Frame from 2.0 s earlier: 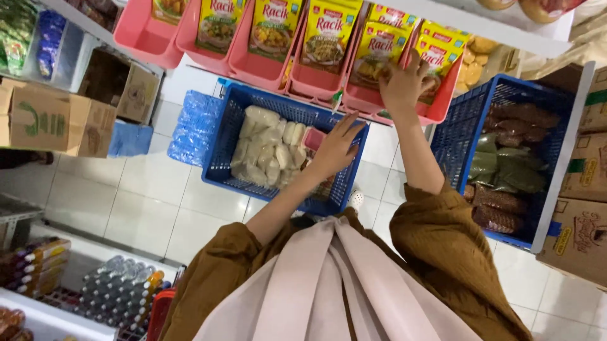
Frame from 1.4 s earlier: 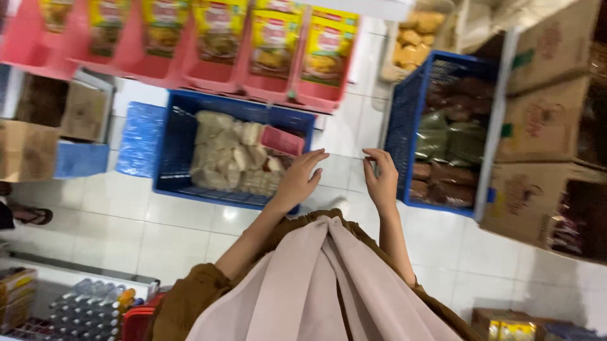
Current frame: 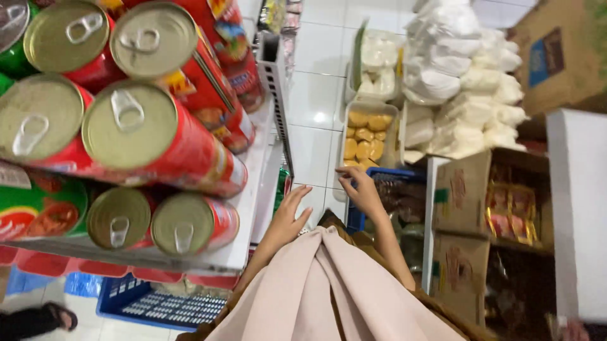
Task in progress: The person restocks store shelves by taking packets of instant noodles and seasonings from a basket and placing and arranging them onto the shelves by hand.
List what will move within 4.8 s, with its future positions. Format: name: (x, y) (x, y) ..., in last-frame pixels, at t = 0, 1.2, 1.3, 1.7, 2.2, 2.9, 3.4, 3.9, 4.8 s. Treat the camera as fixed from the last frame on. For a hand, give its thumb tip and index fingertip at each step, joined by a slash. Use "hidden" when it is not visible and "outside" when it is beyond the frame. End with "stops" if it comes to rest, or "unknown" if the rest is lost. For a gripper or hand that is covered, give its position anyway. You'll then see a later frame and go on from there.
left hand: (309, 213)/(308, 191) (332, 19)/(330, 11) (318, 1)/outside outside outside outside outside outside outside
right hand: (342, 180)/(340, 171) (356, 12)/(352, 8) outside outside outside outside outside outside outside

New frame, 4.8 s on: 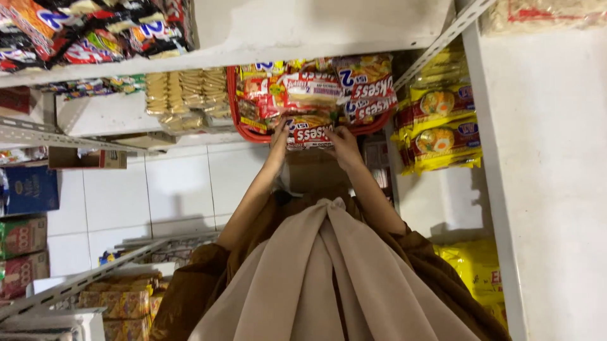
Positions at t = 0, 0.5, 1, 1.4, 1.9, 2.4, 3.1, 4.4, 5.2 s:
white and red Sukses noodle packet: (309, 133) (296, 142) (303, 152) (279, 133) (232, 42) outside outside stops
white and red Sukses noodle packet: (308, 92) (308, 92) (308, 92) (308, 92) (308, 92) (308, 92) (310, 84) (318, 143) (323, 154)
left hand: (288, 128)/(284, 117) (280, 158)/(278, 137) (291, 164)/(285, 139) (264, 152)/(259, 130) (222, 82)/(199, 53) (211, 61)/(191, 18) (221, 66)/(215, 34) (282, 148)/(302, 131) (281, 145)/(284, 155)
right hand: (326, 128)/(329, 132) (341, 132)/(350, 113) (313, 162)/(321, 127) (326, 149)/(344, 109) (237, 81)/(239, 44) (226, 27)/outside (301, 98)/(323, 74) (346, 160)/(355, 140) (367, 139)/(366, 141)

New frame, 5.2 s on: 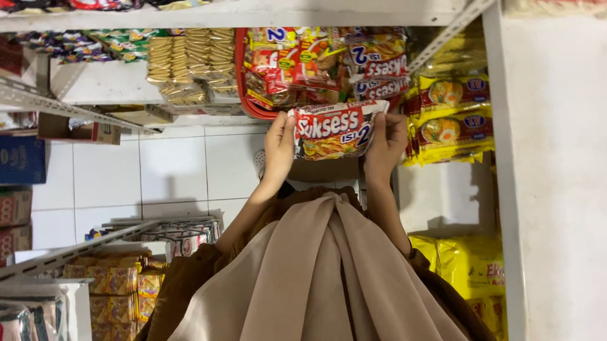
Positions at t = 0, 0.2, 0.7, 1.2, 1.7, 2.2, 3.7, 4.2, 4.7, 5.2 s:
white and red Sukses noodle packet: (334, 132) (336, 122) (312, 66) (302, 79) outside outside outside stops
white and red Sukses noodle packet: (377, 57) (377, 57) (377, 57) (377, 57) (377, 57) (377, 57) (338, 109) (330, 114) (305, 92) outside
left hand: (292, 118)/(294, 130) (288, 124)/(295, 108) (294, 93)/(282, 66) (302, 67)/(309, 21) outside (230, 13)/outside (305, 94)/(339, 99) (308, 113)/(327, 111) (270, 88)/(293, 82) (196, 23)/outside
right hand: (382, 117)/(381, 119) (382, 101)/(378, 107) (289, 98)/(297, 66) (311, 115)/(325, 67) outside outside (365, 87)/(381, 69) (335, 106)/(339, 73) (300, 134)/(326, 86) (277, 29)/(325, 1)

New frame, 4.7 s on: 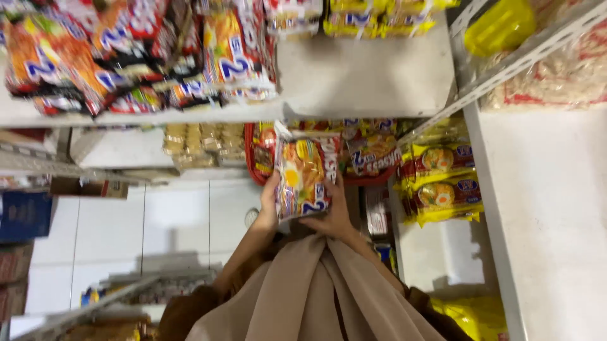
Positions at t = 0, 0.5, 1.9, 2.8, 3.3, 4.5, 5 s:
white and red Sukses noodle packet: (306, 175) (307, 95) (214, 28) stops
white and red Sukses noodle packet: (371, 155) (371, 155) (371, 155) (369, 162) (308, 190) outside outside
left hand: (275, 173)/(295, 164) (216, 142)/(206, 112) (322, 187)/(329, 170) (321, 172)/(333, 165) (290, 192)/(310, 177) (166, 93)/(126, 44) (175, 109)/(147, 66)
right hand: (303, 218)/(326, 178) (283, 133)/(324, 114) (359, 176)/(373, 167) (387, 169)/(395, 158) (291, 193)/(287, 160) (182, 50)/outside (163, 20)/outside

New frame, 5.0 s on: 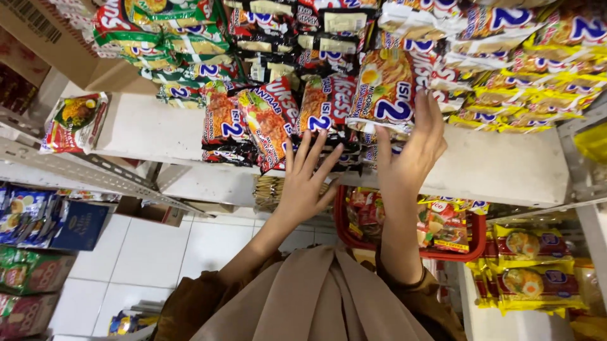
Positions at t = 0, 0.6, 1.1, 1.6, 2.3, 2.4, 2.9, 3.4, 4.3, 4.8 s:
white and red Sukses noodle packet: (391, 88) (366, 100) stops
yellow Sukses noodle packet: (387, 193) (387, 193) (387, 193) (372, 182) (400, 242) (409, 245) (430, 235) (465, 206) (478, 152) (478, 152)
left hand: (337, 182)/(339, 149) (374, 227)/(381, 207) (396, 248)/(395, 230) (363, 181)/(354, 176) (365, 237)/(378, 228) (374, 234)/(394, 230) (393, 233)/(412, 231) (454, 200)/(438, 176) (439, 240)/(445, 223) (428, 198)/(423, 180)
right hand: (378, 122)/(422, 93) (462, 197)/(490, 180) (440, 247)/(441, 237) (414, 254)/(411, 241) (421, 251)/(417, 228) (431, 253)/(450, 228) (416, 277)/(416, 253) (456, 241)/(488, 211) (482, 182)/(518, 168) (448, 222)/(463, 214)

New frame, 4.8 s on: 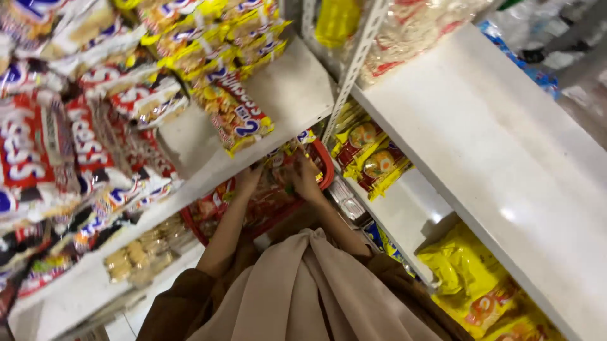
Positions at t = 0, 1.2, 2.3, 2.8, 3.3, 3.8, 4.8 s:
yellow Sukses noodle packet: (283, 153) (303, 179) (368, 188) (363, 191) (332, 177) (301, 119) (292, 88)
left hand: (265, 159)/(252, 146) (275, 204)/(275, 192) (345, 182)/(356, 184) (343, 186)/(354, 180) (321, 190)/(309, 158) (271, 184)/(268, 155) (238, 156)/(230, 134)
right hand: (291, 168)/(297, 152) (310, 187)/(311, 170) (357, 233)/(348, 215) (362, 227)/(364, 204) (332, 214)/(353, 185) (304, 159)/(316, 127) (306, 151)/(309, 143)

